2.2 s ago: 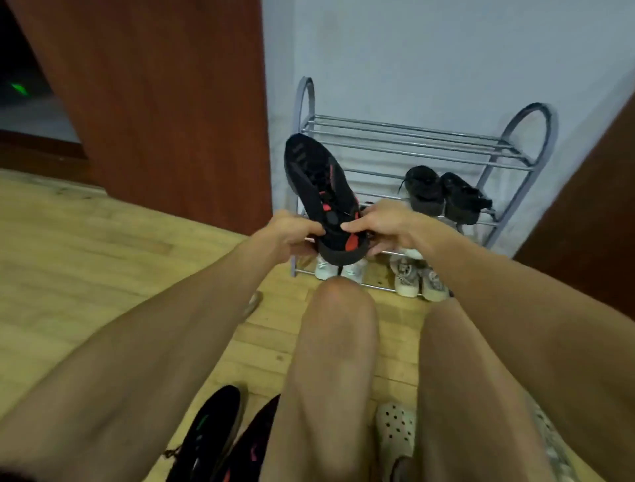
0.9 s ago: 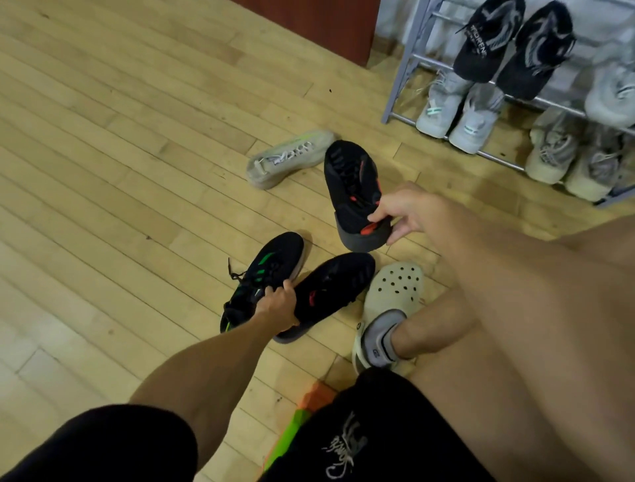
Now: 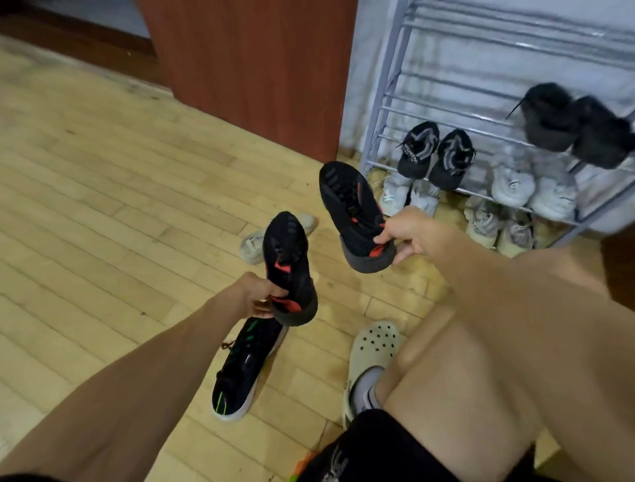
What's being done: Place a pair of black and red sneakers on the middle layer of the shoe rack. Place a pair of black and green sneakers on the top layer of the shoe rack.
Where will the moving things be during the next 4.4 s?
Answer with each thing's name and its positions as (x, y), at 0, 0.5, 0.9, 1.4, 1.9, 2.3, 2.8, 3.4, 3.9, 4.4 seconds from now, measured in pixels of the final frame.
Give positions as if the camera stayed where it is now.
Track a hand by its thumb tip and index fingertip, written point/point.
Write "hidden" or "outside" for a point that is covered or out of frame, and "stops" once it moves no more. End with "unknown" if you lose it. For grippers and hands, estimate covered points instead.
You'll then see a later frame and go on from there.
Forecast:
black and red sneaker: (355, 216) (484, 143) (499, 101) (487, 100) stops
black and red sneaker: (289, 267) (404, 141) (446, 98) (439, 97) (443, 87) stops
black and green sneaker: (246, 366) (246, 366) (246, 366) (246, 366) (246, 366) (246, 366) (254, 350) (258, 326) (317, 155) (562, 135)
left hand: (287, 299)/(283, 295) (397, 166)/(388, 161) (440, 109)/(435, 103) (445, 91)/(433, 98) (388, 148)/(375, 148) (267, 297)/(260, 294) (237, 386)/(221, 372) (254, 356)/(253, 356) (304, 204)/(309, 202) (510, 185)/(505, 182)
right hand: (377, 244)/(380, 234) (497, 178)/(505, 175) (501, 122)/(505, 117) (493, 107)/(492, 113) (415, 157)/(416, 158) (296, 256)/(300, 249) (290, 287)/(289, 284) (287, 283)/(287, 281) (329, 188)/(327, 180) (549, 179)/(533, 171)

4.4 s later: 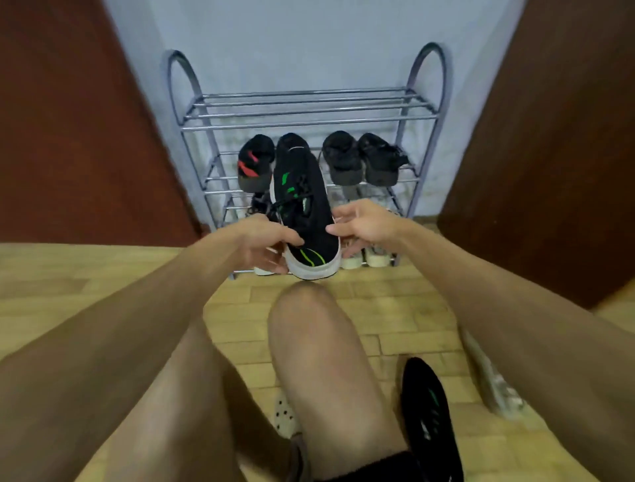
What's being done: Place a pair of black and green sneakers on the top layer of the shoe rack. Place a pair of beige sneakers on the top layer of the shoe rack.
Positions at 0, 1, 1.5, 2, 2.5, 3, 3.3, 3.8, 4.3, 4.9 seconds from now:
black and green sneaker: (305, 207) (429, 320) (418, 319) (396, 280) (343, 131) (348, 99) stops
black and green sneaker: (430, 420) (431, 438) (432, 431) (449, 326) (421, 142) (400, 88) (395, 90) stops
left hand: (300, 248)/(300, 243) (422, 341)/(416, 333) (409, 347)/(407, 340) (386, 321)/(386, 312) (335, 167)/(334, 159) (344, 105)/(339, 104) (345, 96)/(341, 101) (392, 113)/(376, 116) (445, 310)/(444, 307) (434, 340)/(432, 335)
right hand: (328, 230)/(319, 225) (426, 450)/(459, 441) (441, 475)/(460, 451) (466, 366)/(474, 338) (430, 184)/(441, 165) (409, 105)/(412, 101) (408, 97)/(408, 99) (448, 155)/(447, 157) (494, 342)/(500, 340) (484, 385)/(510, 392)

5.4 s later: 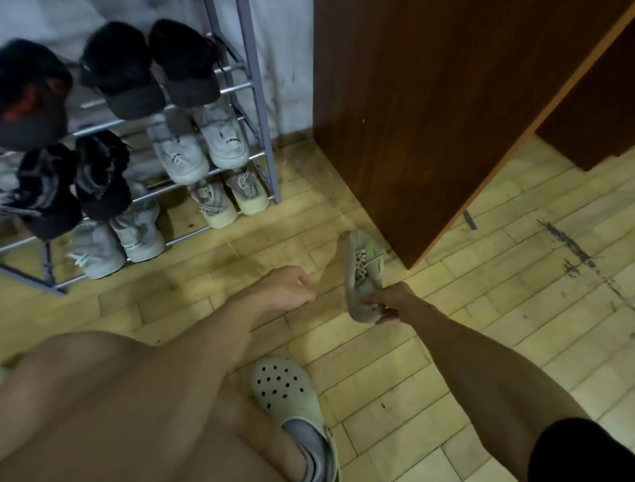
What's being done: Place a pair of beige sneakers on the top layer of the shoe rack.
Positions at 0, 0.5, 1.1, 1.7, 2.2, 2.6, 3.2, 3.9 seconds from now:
beige sneaker: (364, 275) (201, 136) outside outside (22, 347) (12, 370) outside outside
left hand: (316, 293)/(313, 284) (190, 208)/(183, 212) outside outside outside outside outside unknown
right hand: (361, 302)/(373, 305) (210, 217)/(213, 198) outside outside outside outside outside outside

